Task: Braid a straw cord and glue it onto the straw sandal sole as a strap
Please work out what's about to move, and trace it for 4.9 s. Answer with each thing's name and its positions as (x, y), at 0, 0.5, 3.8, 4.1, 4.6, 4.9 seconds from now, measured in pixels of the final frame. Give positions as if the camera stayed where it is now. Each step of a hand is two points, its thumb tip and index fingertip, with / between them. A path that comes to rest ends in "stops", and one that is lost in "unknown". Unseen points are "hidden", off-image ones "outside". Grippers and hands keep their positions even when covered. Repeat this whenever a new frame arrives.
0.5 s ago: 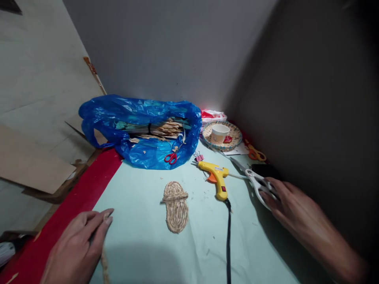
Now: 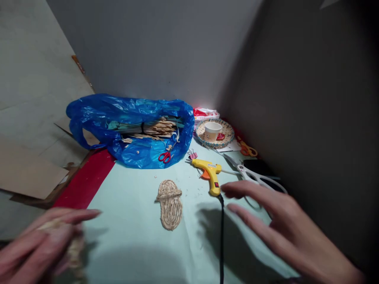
braided straw cord: (126, 241) (168, 210) (162, 187) (150, 178) (168, 194) (191, 200)
right hand: (233, 210)/(223, 188) (192, 217)/(185, 228) unknown

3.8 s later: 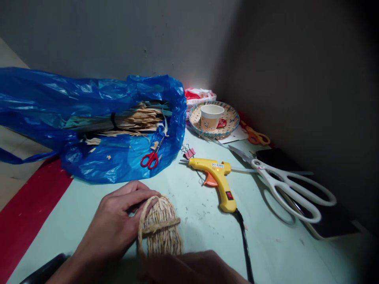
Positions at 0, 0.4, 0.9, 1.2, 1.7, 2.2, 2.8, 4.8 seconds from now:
braided straw cord: (144, 215) (105, 227) hidden hidden hidden (180, 247) (178, 264) (219, 266)
left hand: (159, 199)/(165, 202) (141, 202)/(145, 197) unknown

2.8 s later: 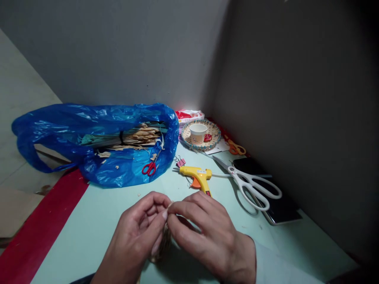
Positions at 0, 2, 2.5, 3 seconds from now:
braided straw cord: (163, 221) (183, 218) (169, 194) (157, 173)
right hand: (176, 226)/(166, 224) (187, 218)/(194, 217) (204, 171)/(203, 178) (206, 190)/(205, 189)

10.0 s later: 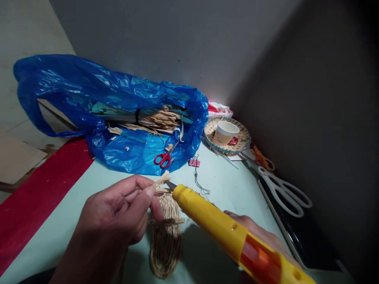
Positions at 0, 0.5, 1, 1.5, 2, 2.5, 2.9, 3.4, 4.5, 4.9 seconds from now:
yellow hot glue gun: (237, 241) (238, 239) (246, 213) (250, 200) (258, 198) stops
braided straw cord: (158, 187) (158, 187) (155, 186) (165, 192) (200, 214) (205, 212) (206, 211) (209, 223) (201, 227) (213, 221)
left hand: (166, 189)/(162, 203) (168, 191)/(161, 208) (164, 184)/(158, 198) (175, 193)/(165, 200) (219, 213)/(197, 228) (216, 207)/(203, 224) (213, 209)/(203, 229) (209, 221)/(215, 248) (202, 226)/(208, 238) (213, 218)/(208, 213)
right hand: (225, 251)/(212, 247) (234, 248)/(217, 248) unknown

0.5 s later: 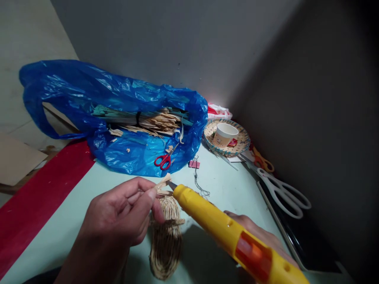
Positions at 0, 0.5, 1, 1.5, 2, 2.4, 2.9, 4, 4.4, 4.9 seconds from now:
yellow hot glue gun: (236, 238) (244, 213) (249, 201) (256, 198) stops
braided straw cord: (159, 188) (155, 187) (165, 193) (199, 214) (204, 212) (205, 212) (208, 223) (201, 227) (212, 221) (221, 233)
left hand: (168, 192)/(161, 209) (164, 186)/(158, 199) (175, 193)/(165, 201) (217, 213)/(196, 228) (214, 208)/(203, 224) (212, 209)/(202, 229) (208, 222)/(214, 248) (201, 226)/(207, 239) (212, 218)/(207, 214) (217, 228)/(207, 230)

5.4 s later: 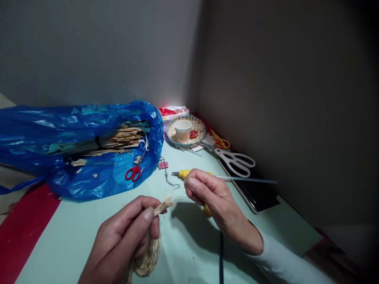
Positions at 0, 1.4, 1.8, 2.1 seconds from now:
braided straw cord: (159, 210) (154, 223) (160, 212) (158, 207)
left hand: (158, 206)/(161, 210) (164, 220)/(167, 219) (165, 212)/(165, 214) (162, 210)/(166, 206)
right hand: (188, 175)/(194, 198) (166, 209)/(173, 225) (201, 160)/(210, 187) (184, 180)/(183, 194)

